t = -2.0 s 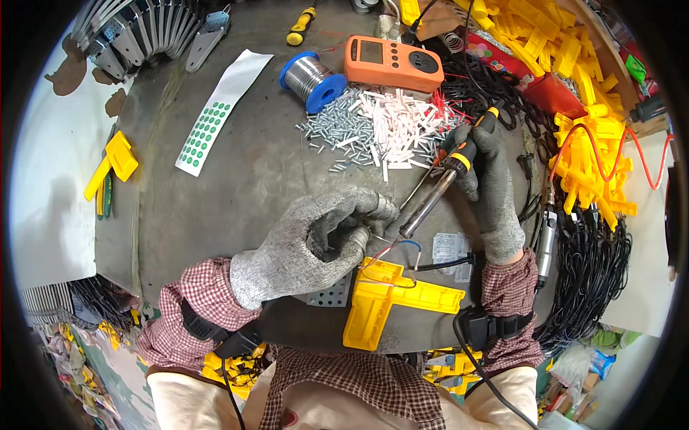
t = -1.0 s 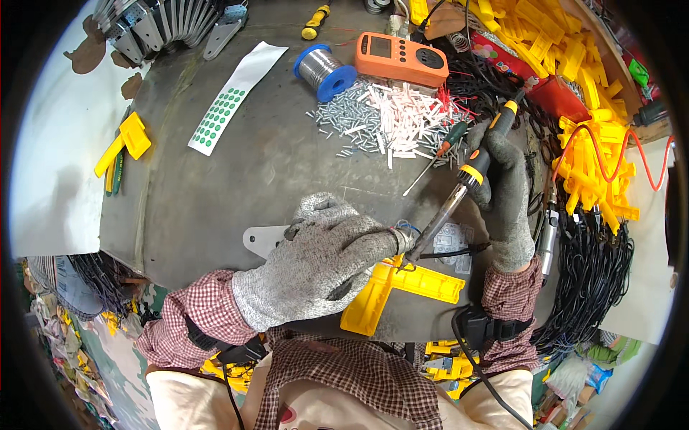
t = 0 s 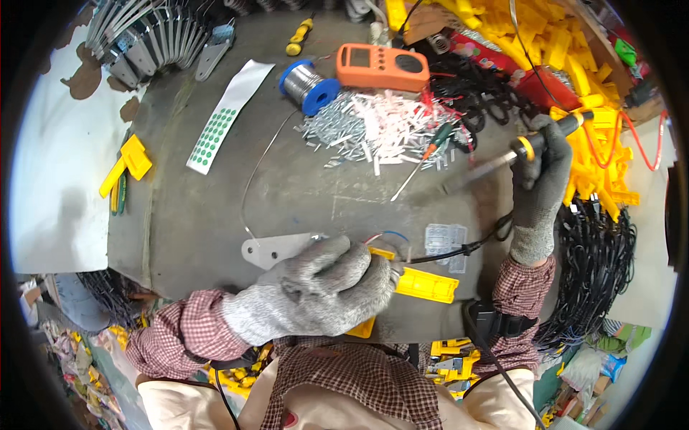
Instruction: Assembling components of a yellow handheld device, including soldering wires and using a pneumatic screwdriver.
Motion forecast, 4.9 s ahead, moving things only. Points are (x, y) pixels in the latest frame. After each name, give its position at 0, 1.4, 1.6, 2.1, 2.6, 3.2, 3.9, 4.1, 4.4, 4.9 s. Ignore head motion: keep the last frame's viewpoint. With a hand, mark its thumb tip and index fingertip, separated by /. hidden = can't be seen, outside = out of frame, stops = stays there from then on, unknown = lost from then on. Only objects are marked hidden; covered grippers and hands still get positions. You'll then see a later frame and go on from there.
black and yellow soldering iron: (527, 147) (449, 72) stops
yellow device body with metal plate and power cord: (377, 277) (373, 279) (376, 271) (372, 276) (342, 242) (354, 243) (351, 241) (350, 240) (350, 241) (353, 279)
green and orange screwdriver: (431, 150) (431, 150) (431, 150) (431, 150) (431, 150) (418, 240) (411, 249) (406, 248) (400, 250) (423, 187)
left hand: (357, 283)/(371, 274) (353, 279)/(372, 259) (347, 296)/(367, 276) (357, 279)/(373, 268) (333, 287)/(341, 265) (359, 290)/(361, 265) (357, 288)/(358, 262) (358, 285)/(358, 260) (357, 283)/(356, 262) (468, 221)/(484, 115)
right hand: (553, 140)/(537, 132) (412, 258)/(407, 256) (414, 231)/(413, 231) (398, 224)/(405, 223) (448, 143)/(443, 134) (388, 254)/(395, 239) (380, 263)/(376, 240) (381, 262)/(379, 241) (377, 266)/(377, 240) (386, 227)/(384, 199)

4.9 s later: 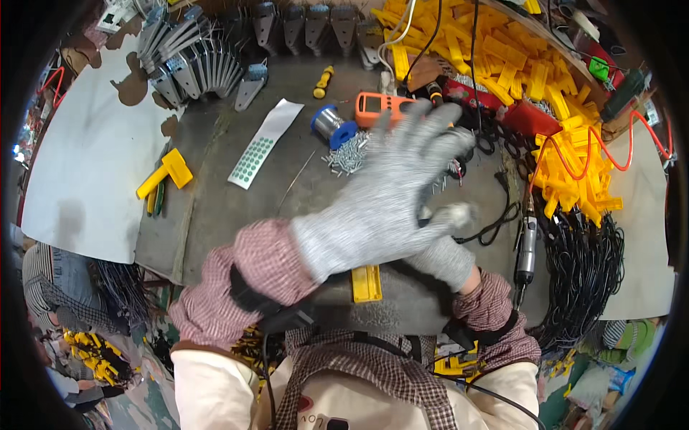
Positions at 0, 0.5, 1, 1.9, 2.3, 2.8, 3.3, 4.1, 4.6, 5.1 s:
yellow device body with metal plate and power cord: (366, 275) (373, 248) (358, 250) (361, 251) (334, 254) (338, 254) (363, 251) (359, 258) (359, 243) (359, 254)
yellow plastic housing cover: hidden hidden hidden hidden hidden hidden hidden (374, 264) (368, 247) (364, 260)
green and orange screwdriver: (422, 202) (435, 164) stops
left hand: (451, 216)/(458, 142) (387, 262)/(390, 211) (360, 287)/(367, 268) (371, 309)/(367, 275) (361, 308)/(354, 275) (362, 310)/(357, 274) (377, 311)/(367, 274) (365, 328)/(368, 289) (382, 310)/(394, 256) (339, 170)/(327, 150)
right hand: (394, 233)/(392, 212) (447, 256)/(444, 240) (441, 260)/(440, 248) (383, 264)/(370, 246) (522, 214)/(518, 202) (562, 189)/(562, 182) (602, 218)/(611, 211) (395, 262)/(398, 236) (405, 228)/(412, 223) (357, 160)/(349, 151)

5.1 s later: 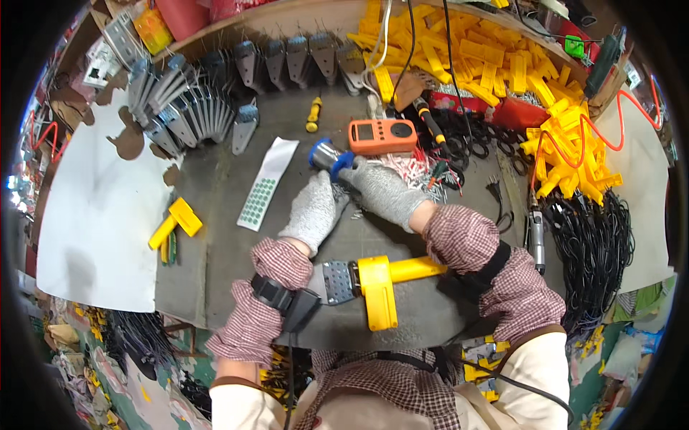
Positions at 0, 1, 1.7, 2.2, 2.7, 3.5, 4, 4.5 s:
yellow device body with metal plate and power cord: (372, 276) (365, 272) (373, 272) (373, 274) (372, 271) (372, 271) (376, 289) (379, 295)
yellow plastic housing cover: (378, 282) (372, 276) (379, 277) (379, 278) (378, 277) (378, 277) (378, 294) (381, 302)
left hand: (341, 199)/(326, 183) (367, 325)/(368, 314) (359, 348)/(373, 324) (358, 337)/(377, 328) (342, 234)/(328, 210) (326, 193)/(328, 182) (426, 252)/(425, 247) (404, 261)/(412, 242)
right hand: (356, 188)/(348, 180) (373, 204)/(368, 199) (404, 327)/(402, 316) (402, 332)/(399, 322) (368, 212)/(360, 202) (435, 246)/(433, 238) (434, 282)/(436, 271) (433, 283)/(434, 271)

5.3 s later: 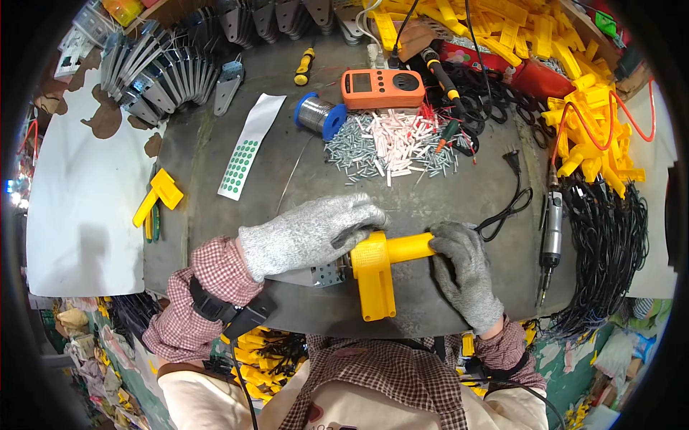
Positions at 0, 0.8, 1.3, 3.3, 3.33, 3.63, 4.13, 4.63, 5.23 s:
yellow device body with metal plate and power cord: (369, 256) (372, 260) (367, 257) (363, 264) (370, 263) (366, 261) (371, 277) (372, 269) (363, 276)
yellow plastic housing cover: (375, 263) (372, 299) (376, 308) (366, 279) (372, 282) (373, 269) (373, 298) (373, 254) (364, 270)
silver pneumatic screwdriver: (552, 228) (575, 223) (540, 255) (430, 267) (429, 268) (527, 213) (543, 225) (554, 234) (554, 234)
left hand: (360, 236)/(380, 225) (418, 261)/(427, 220) (428, 262)/(433, 227) (369, 266)/(377, 230) (370, 266)/(378, 229) (361, 268)/(360, 231) (435, 271)/(428, 240) (399, 267)/(392, 253) (418, 192)/(431, 179)
right hand: (437, 261)/(437, 242) (597, 231)/(591, 173) (521, 277)/(509, 206) (361, 293)/(355, 219) (365, 290)/(367, 209) (541, 200)/(530, 188) (524, 126)/(534, 113) (454, 165)/(457, 156) (477, 195)/(482, 185)

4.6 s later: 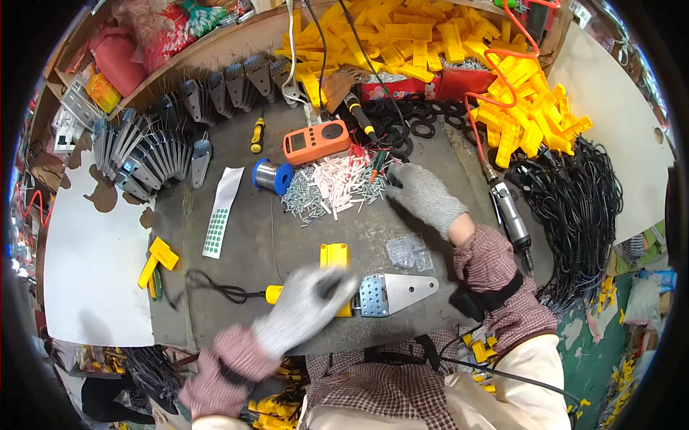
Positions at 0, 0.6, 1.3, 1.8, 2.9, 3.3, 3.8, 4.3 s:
yellow device body with metal plate and power cord: (338, 295) (332, 302) (329, 312) (325, 311) (326, 311) (345, 293) (346, 298) (345, 302)
yellow plastic housing cover: (336, 282) (332, 297) (325, 313) (322, 312) (325, 314) (345, 295) (346, 301) (345, 304)
silver pneumatic screwdriver: (509, 215) (509, 215) (509, 215) (509, 215) (509, 215) (510, 208) (444, 248) (441, 249)
left hand: (354, 286)/(348, 277) (362, 222)/(371, 207) (355, 285)/(358, 278) (352, 290)/(355, 285) (349, 320)/(342, 289) (361, 296)/(352, 270) stops
right hand: (389, 189)/(392, 181) (408, 209)/(412, 199) (380, 309)/(376, 302) (379, 313)/(369, 302) (416, 284)/(404, 263) (508, 219)/(519, 193) (452, 228)/(446, 218) (452, 231)/(445, 219)

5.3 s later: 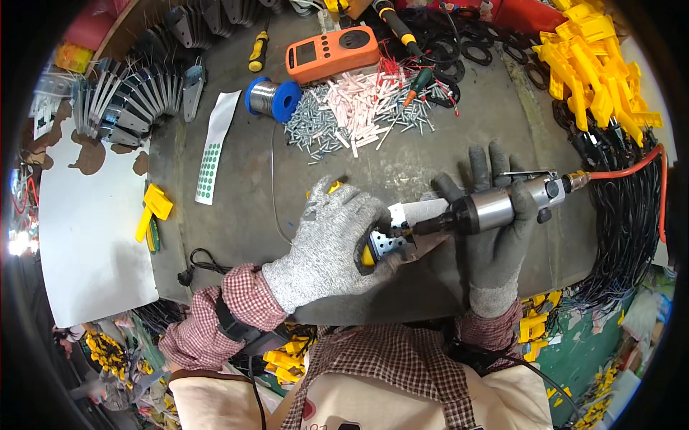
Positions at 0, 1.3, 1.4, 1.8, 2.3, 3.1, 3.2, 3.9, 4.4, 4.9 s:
yellow device body with metal plate and power cord: (367, 253) (362, 250) (364, 250) (357, 258) (356, 261) (356, 262) (356, 261) (353, 257) stops
yellow plastic housing cover: (367, 256) hidden hidden (360, 262) (354, 271) (356, 271) (356, 270) (354, 266) stops
silver pneumatic screwdriver: (497, 209) (491, 191) (493, 197) (482, 202) (502, 221) (489, 216) (489, 216) (481, 206) (494, 236) (500, 233)
left hand: (386, 253)/(379, 223) (381, 248)/(385, 214) (388, 251)/(391, 209) (390, 276)/(389, 218) (327, 293)/(308, 267) (326, 292)/(307, 261) (325, 291)/(307, 261) (327, 286)/(308, 258) stops
right hand: (519, 190)/(511, 155) (516, 171)/(503, 149) (519, 185)/(506, 159) (520, 195)/(509, 149) (536, 214)/(528, 173) (514, 206)/(506, 181) (510, 205)/(502, 179) (504, 191)/(495, 162) (513, 222)/(507, 190) (528, 211)/(516, 178)

